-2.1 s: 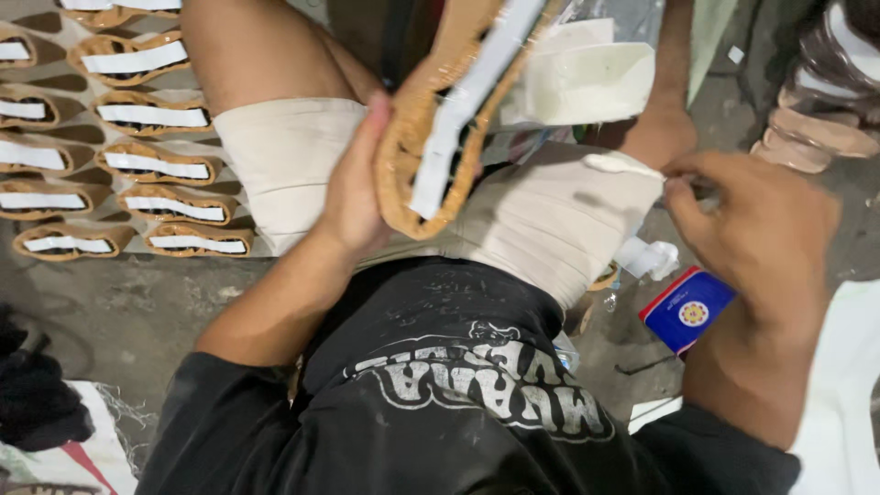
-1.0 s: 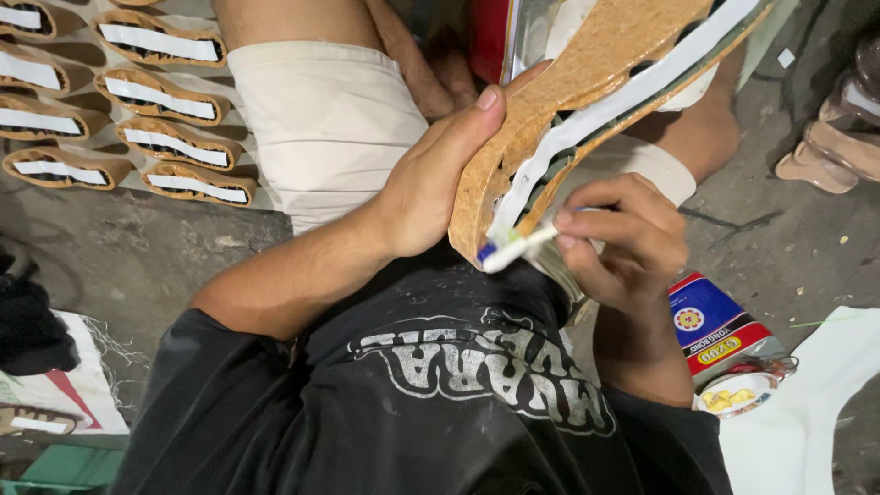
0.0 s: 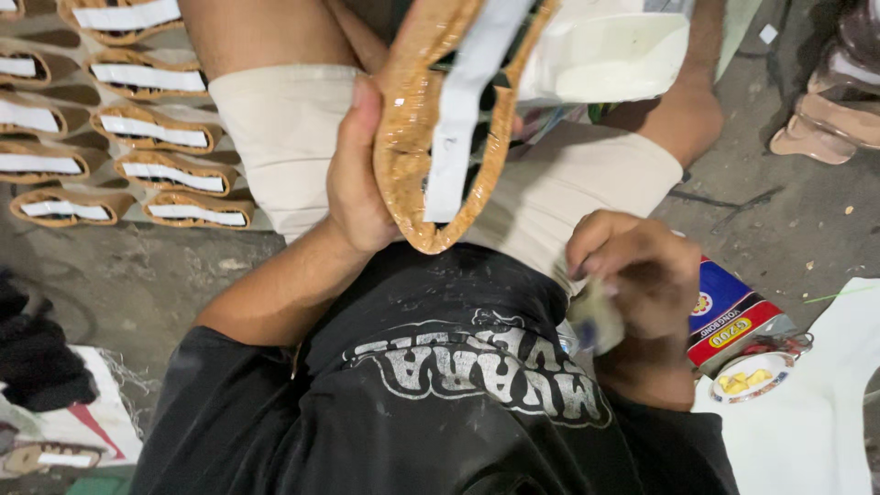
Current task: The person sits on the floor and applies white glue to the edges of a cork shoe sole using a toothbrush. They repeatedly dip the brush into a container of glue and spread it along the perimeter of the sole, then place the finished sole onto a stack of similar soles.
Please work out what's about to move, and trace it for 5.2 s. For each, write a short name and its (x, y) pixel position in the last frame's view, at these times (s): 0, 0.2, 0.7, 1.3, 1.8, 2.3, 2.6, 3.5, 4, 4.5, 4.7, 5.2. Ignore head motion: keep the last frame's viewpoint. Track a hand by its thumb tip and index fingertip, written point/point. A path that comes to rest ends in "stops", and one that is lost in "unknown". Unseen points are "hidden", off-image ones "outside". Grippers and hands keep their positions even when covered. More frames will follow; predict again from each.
white and blue toothbrush: (583, 286) (692, 175) (810, 142) (792, 131) (784, 150) (765, 180) (752, 302) (764, 216) (737, 250) (658, 172) (671, 222) (595, 259)
cork wedge sole with white strip: (461, 89) (444, 57) (529, 87) outside outside outside stops
cork wedge sole with white strip: hidden hidden hidden hidden hidden hidden hidden (717, 212) (530, 300) (442, 226) (457, 220) (531, 298)
left hand: (363, 89)/(467, 65) (406, 111)/(423, 11) (479, 151)/(482, 79) outside outside outside outside (399, 16)/outside (515, 260)/(543, 261) (400, 207)/(448, 208) (415, 201)/(468, 210) (495, 279)/(529, 242)
right hand: (597, 284)/(589, 257) (630, 230)/(612, 185) (688, 200)/(740, 69) (760, 119)/(780, 89) (726, 126)/(749, 138) (721, 146)/(745, 160) (728, 253)/(743, 263) (701, 207)/(742, 205) (717, 268)/(756, 246) (646, 181)/(646, 168) (686, 230)/(688, 221) (594, 262)/(607, 248)

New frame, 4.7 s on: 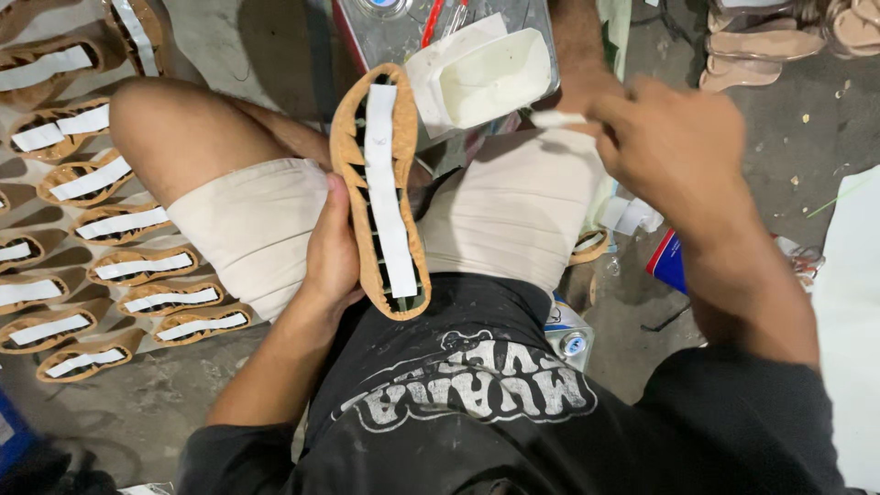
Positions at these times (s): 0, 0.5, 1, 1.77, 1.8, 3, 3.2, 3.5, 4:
white and blue toothbrush: (580, 121) (512, 175) (527, 145) (510, 215) (510, 212) (538, 70) (538, 77) (584, 121) (502, 191)
cork wedge sole with white strip: (382, 190) (454, 225) (456, 225) (446, 215) (445, 215) (385, 164) (396, 168) (402, 167) (443, 187)
left hand: (332, 180)/(393, 179) (401, 210)/(441, 178) (411, 217)/(442, 172) (408, 219)/(429, 162) (409, 220)/(429, 162) (342, 177)/(404, 179) (351, 180)/(397, 168) (356, 180)/(394, 149) (408, 217)/(416, 153)
right hand: (597, 123)/(595, 115) (513, 178)/(518, 159) (530, 160)/(532, 146) (516, 206)/(514, 198) (518, 206)/(516, 197) (540, 75)/(533, 73) (535, 74)/(535, 65) (585, 125)/(592, 114) (510, 195)/(509, 182)

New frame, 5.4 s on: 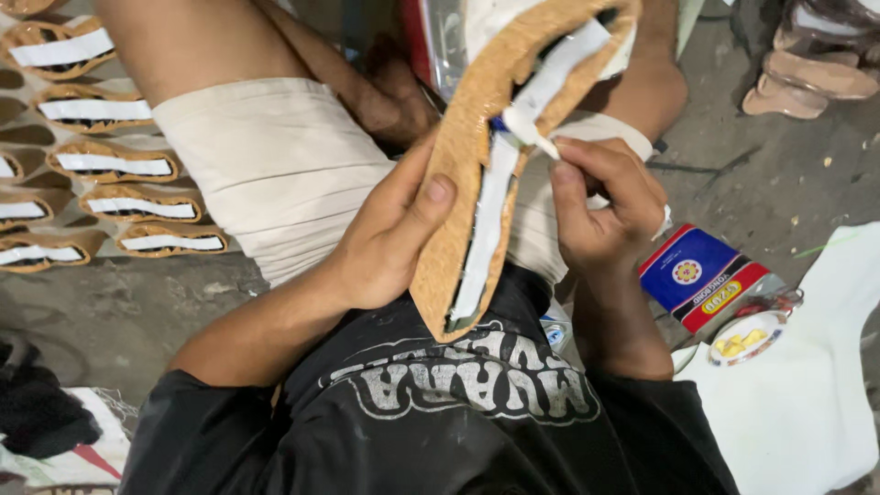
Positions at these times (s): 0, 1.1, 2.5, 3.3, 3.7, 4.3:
white and blue toothbrush: (555, 151) (656, 134) (526, 220) (606, 60) (669, 133) (550, 179)
cork wedge sole with white strip: (495, 158) (454, 95) (482, 136) (321, 84) (315, 58) (462, 187)
left hand: (438, 179)/(463, 123) (395, 119)/(426, 67) (432, 143)/(463, 95) (341, 173)/(304, 54) (209, 113)/(239, 5) (408, 233)/(434, 98)
right hand: (553, 178)/(559, 170) (650, 144)/(658, 136) (533, 215)/(538, 205) (613, 66)/(619, 58) (668, 136)/(682, 126) (557, 183)/(567, 165)

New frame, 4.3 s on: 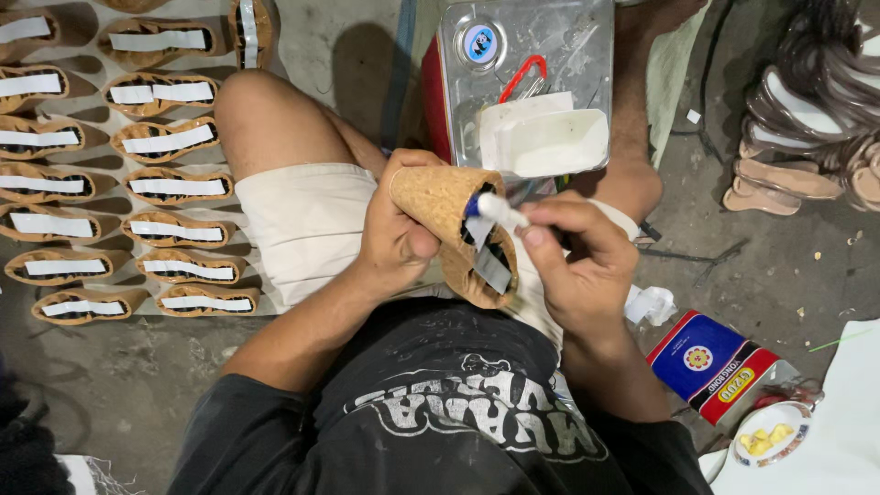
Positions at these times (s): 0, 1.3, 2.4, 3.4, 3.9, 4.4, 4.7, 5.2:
white and blue toothbrush: (527, 224) (532, 205) (582, 142) (536, 201) (535, 206) (517, 233) (526, 239) (525, 246)
cork wedge sole with white strip: (461, 227) (458, 255) (410, 200) (468, 235) (468, 227) (466, 208) (468, 203) (474, 209)
left hand: (420, 252)/(441, 169) (408, 205)/(458, 164) (384, 164)/(434, 176) (437, 218)/(452, 169) (435, 225)/(444, 170) (432, 217)/(430, 155) (434, 216)/(427, 156) (441, 221)/(435, 156)
right hand: (532, 228)/(538, 214) (535, 206)/(543, 193) (582, 149)/(580, 141) (542, 206)/(548, 194) (537, 212)/(544, 203) (516, 235)/(524, 224) (527, 237)/(535, 229) (530, 243)/(535, 232)

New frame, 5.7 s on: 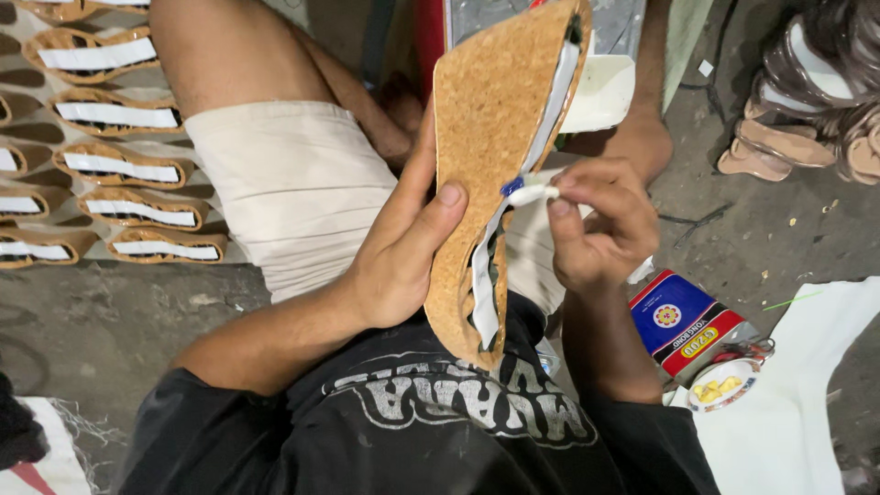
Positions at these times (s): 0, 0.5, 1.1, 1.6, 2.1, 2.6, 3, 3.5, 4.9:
white and blue toothbrush: (557, 193) (523, 244) (615, 104) (547, 211) (513, 244) (514, 262) (539, 236) (619, 100) (510, 255)
cork wedge sole with white strip: (495, 176) (485, 163) (458, 125) (486, 128) (497, 142) (492, 148) (452, 128) (447, 99) (515, 133)
left hand: (457, 189)/(447, 100) (445, 180)/(430, 101) (399, 135)/(457, 115) (434, 158)/(447, 90) (442, 183)/(451, 108) (435, 183)/(449, 108) (389, 132)/(441, 108) (350, 112)/(447, 113) (429, 161)/(474, 115)
right hand: (561, 193)/(571, 184) (531, 244)/(537, 233) (613, 116)/(626, 109) (554, 215)/(557, 200) (518, 234)/(525, 224) (516, 250)/(521, 239) (556, 222)/(560, 215) (618, 113)/(627, 104) (516, 248)/(519, 237)

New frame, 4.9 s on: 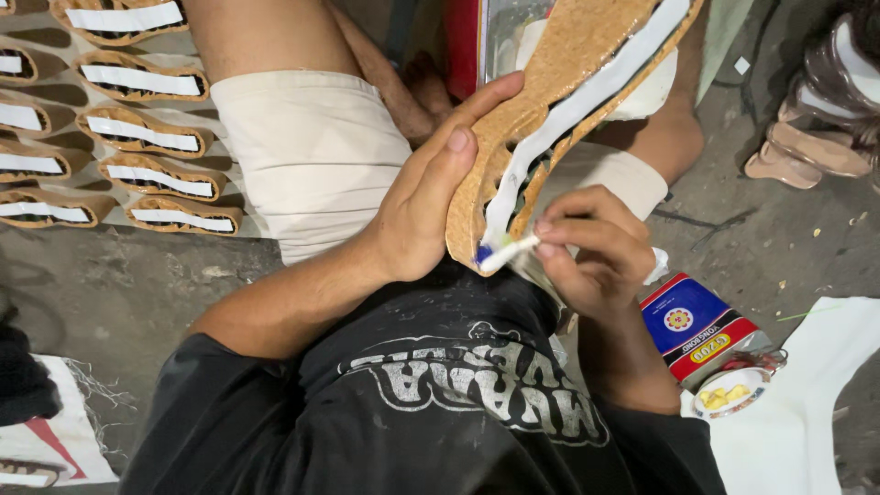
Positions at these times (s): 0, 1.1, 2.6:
white and blue toothbrush: (538, 239) (579, 154) (775, 221)
cork wedge sole with white strip: (557, 110) (514, 116) (227, 18)
left hand: (467, 135)/(513, 90) (412, 154)/(460, 73) (268, 73)/(226, 53)
right hand: (544, 232)/(549, 221) (567, 176)/(577, 165) (777, 220)/(750, 194)

